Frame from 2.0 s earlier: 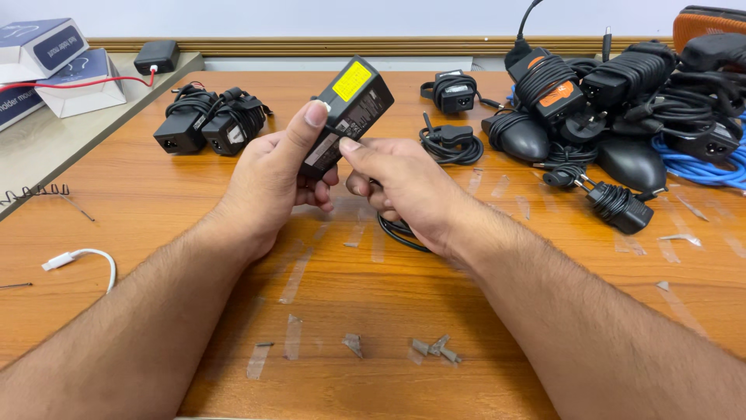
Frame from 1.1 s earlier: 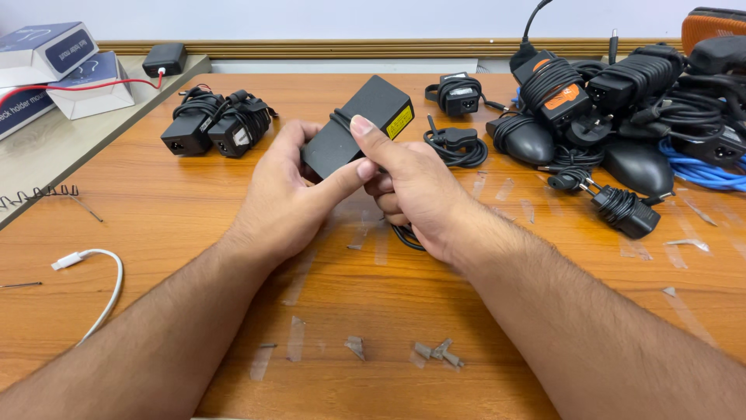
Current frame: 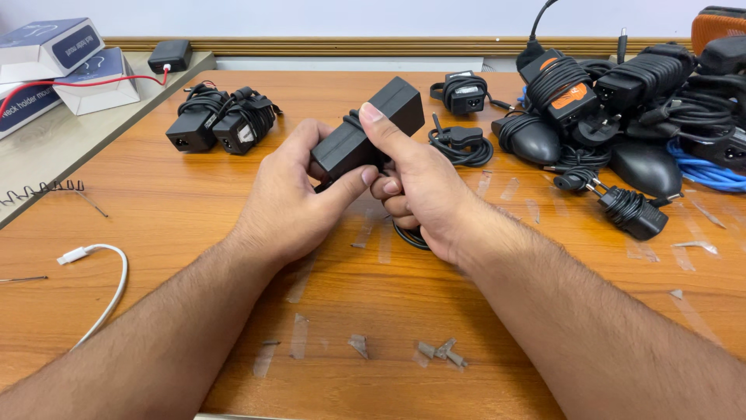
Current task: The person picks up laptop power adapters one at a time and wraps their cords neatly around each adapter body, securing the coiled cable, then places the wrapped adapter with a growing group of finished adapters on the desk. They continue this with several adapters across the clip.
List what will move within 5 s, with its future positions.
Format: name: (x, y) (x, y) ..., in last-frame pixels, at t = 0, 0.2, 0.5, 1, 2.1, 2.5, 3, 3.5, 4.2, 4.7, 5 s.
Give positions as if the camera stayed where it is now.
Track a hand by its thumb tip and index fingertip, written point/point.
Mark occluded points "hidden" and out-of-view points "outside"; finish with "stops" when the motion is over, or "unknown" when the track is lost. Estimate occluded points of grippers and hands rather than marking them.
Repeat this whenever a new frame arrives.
black Dell power adapter with yellow sticker and cord: (366, 131) (371, 132) (373, 128) (368, 127) (362, 123) (371, 132) (381, 132) (380, 142) (374, 133) (376, 124) (369, 121)
left hand: (370, 177)/(342, 152) (345, 141)/(361, 174) (361, 159)/(365, 173) (367, 163)/(353, 138) (367, 164)/(335, 139) (375, 172)/(334, 138) (357, 145)/(377, 171) (372, 182)/(376, 168) (383, 178)/(341, 146) (370, 168)/(363, 170) (374, 167)/(345, 145)
right hand: (373, 105)/(375, 170) (378, 109)/(388, 176) (381, 119)/(374, 182) (379, 120)/(389, 181) (368, 133)/(373, 188) (365, 121)/(372, 194) (384, 124)/(362, 172) (377, 130)/(367, 153) (382, 122)/(375, 192) (378, 118)/(380, 176) (379, 122)/(381, 183)

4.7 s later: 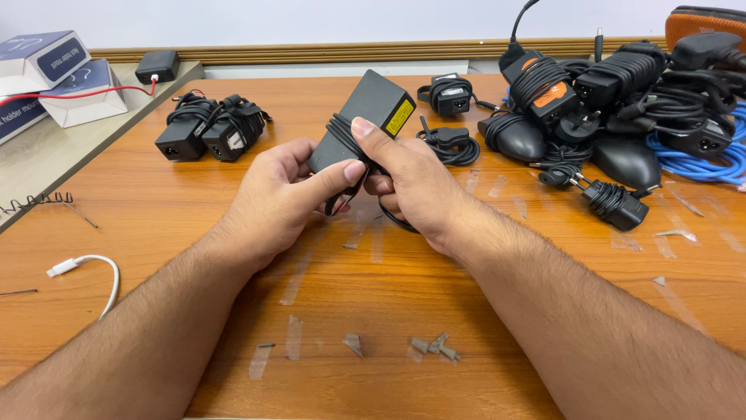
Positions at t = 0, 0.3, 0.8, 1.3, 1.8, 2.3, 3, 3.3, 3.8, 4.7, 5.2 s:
black Dell power adapter with yellow sticker and cord: (360, 126) (353, 123) (359, 130) (359, 129) (361, 133) (361, 137) (359, 124) (355, 126) (351, 127) (333, 132) (342, 137)
left hand: (356, 168)/(350, 171) (359, 168)/(331, 147) (364, 179)/(325, 137) (360, 176)/(323, 140) (347, 160)/(353, 174) (361, 178)/(336, 150) (353, 155)/(345, 157) (357, 167)/(330, 148) (353, 166)/(328, 129) (347, 178)/(331, 158) (360, 185)/(317, 141)
right hand: (361, 119)/(366, 176) (363, 124)/(367, 183) (356, 108)/(352, 183) (363, 101)/(354, 170) (361, 118)/(350, 172) (362, 115)/(369, 181) (370, 104)/(361, 177) (360, 111)/(369, 185) (351, 117)/(350, 185) (339, 139)/(351, 193) (322, 139)/(336, 170)

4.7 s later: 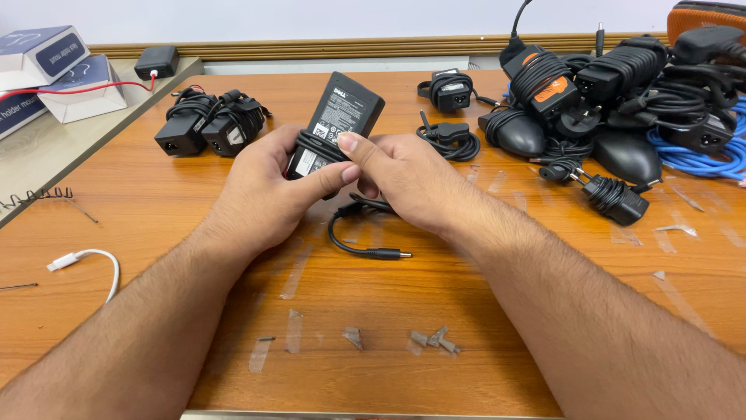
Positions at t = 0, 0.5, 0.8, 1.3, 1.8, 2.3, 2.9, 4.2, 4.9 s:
black Dell power adapter with yellow sticker and cord: (335, 128) (344, 134) (352, 133) (353, 140) (349, 148) (338, 137) (336, 140) stops
left hand: (350, 174)/(333, 155) (363, 182)/(319, 137) (372, 180)/(325, 130) (308, 122)/(341, 160) (320, 120)/(357, 171) (314, 117)/(327, 160) (313, 126)/(347, 139) (355, 175)/(341, 156) (359, 183)/(321, 133)
right hand: (341, 135)/(353, 190) (324, 135)/(338, 167) (343, 108)/(325, 145) (339, 142)/(329, 154) (321, 165)/(341, 180) (331, 141)/(331, 179) (337, 143)/(332, 176) (347, 131)/(359, 184) (335, 135)/(346, 191)

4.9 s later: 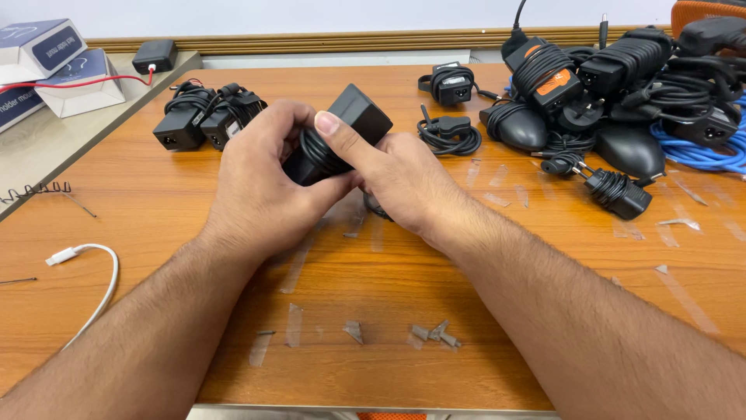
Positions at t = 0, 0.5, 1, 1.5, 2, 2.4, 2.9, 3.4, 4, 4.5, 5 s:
black Dell power adapter with yellow sticker and cord: (337, 136) (344, 138) (340, 130) (343, 138) (346, 143) (346, 137) (328, 129) (342, 137) (351, 142) (340, 140) (328, 134)
left hand: (359, 176)/(320, 125) (347, 153)/(348, 157) (359, 161)/(330, 144) (363, 172)/(315, 128) (378, 182)/(321, 143) (345, 142)/(350, 149) (353, 152)/(339, 139) (363, 178)/(323, 132) (368, 165)/(345, 139) (350, 162)/(326, 146) (346, 161)/(310, 141)
right hand: (334, 126)/(345, 185) (341, 123)/(348, 176) (344, 108)/(365, 181) (333, 132)/(358, 174) (348, 132)/(366, 165) (358, 117)/(369, 156) (349, 129)/(361, 171) (327, 135)/(355, 186) (343, 135)/(368, 187) (329, 141)/(362, 175) (327, 140)/(360, 180)

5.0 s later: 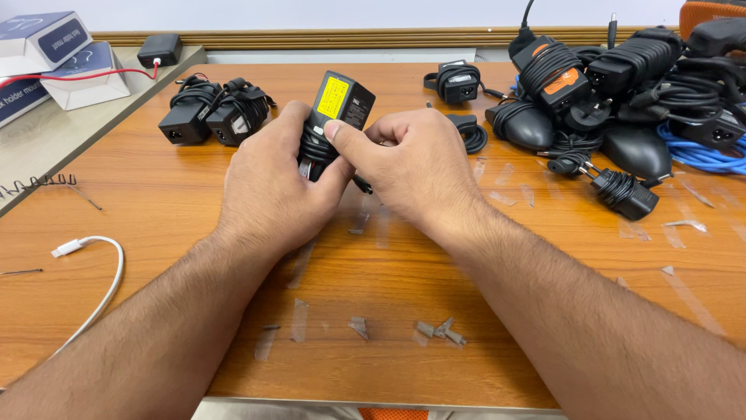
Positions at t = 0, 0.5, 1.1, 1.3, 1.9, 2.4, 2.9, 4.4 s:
black Dell power adapter with yellow sticker and cord: (332, 128) (340, 131) (323, 121) (324, 119) (333, 129) (337, 133) (324, 124) (347, 124)
left hand: (349, 156)/(314, 135) (363, 158)/(345, 148) (354, 146)/(341, 119) (349, 147)/(336, 116) (359, 163)/(321, 117) (355, 149)/(342, 143) (357, 150)/(325, 136) (366, 158)/(334, 125)
right hand: (331, 134)/(363, 176) (351, 123)/(364, 163) (342, 121)/(346, 125) (338, 122)/(348, 150) (336, 123)/(356, 175) (357, 112)/(385, 156) (352, 117)/(356, 166) (354, 109)/(374, 172)

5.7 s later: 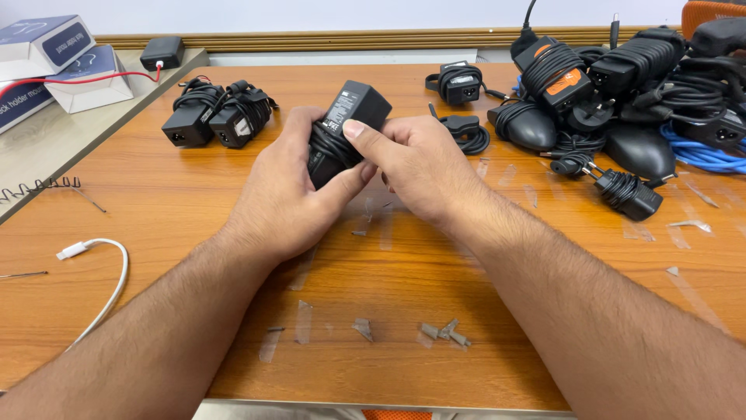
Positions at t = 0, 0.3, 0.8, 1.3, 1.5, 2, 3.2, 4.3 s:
left hand: (372, 171)/(330, 124) (381, 179)/(332, 126) (381, 169)/(339, 142) (372, 172)/(315, 126) (352, 142)/(346, 141) (363, 169)/(323, 129) (366, 167)/(338, 133) (361, 156)/(355, 131)
right hand: (352, 128)/(368, 179) (352, 124)/(373, 181) (354, 117)/(381, 173) (352, 127)/(363, 177) (359, 121)/(374, 171) (355, 120)/(365, 173) (357, 128)/(375, 178) (354, 123)/(354, 154)

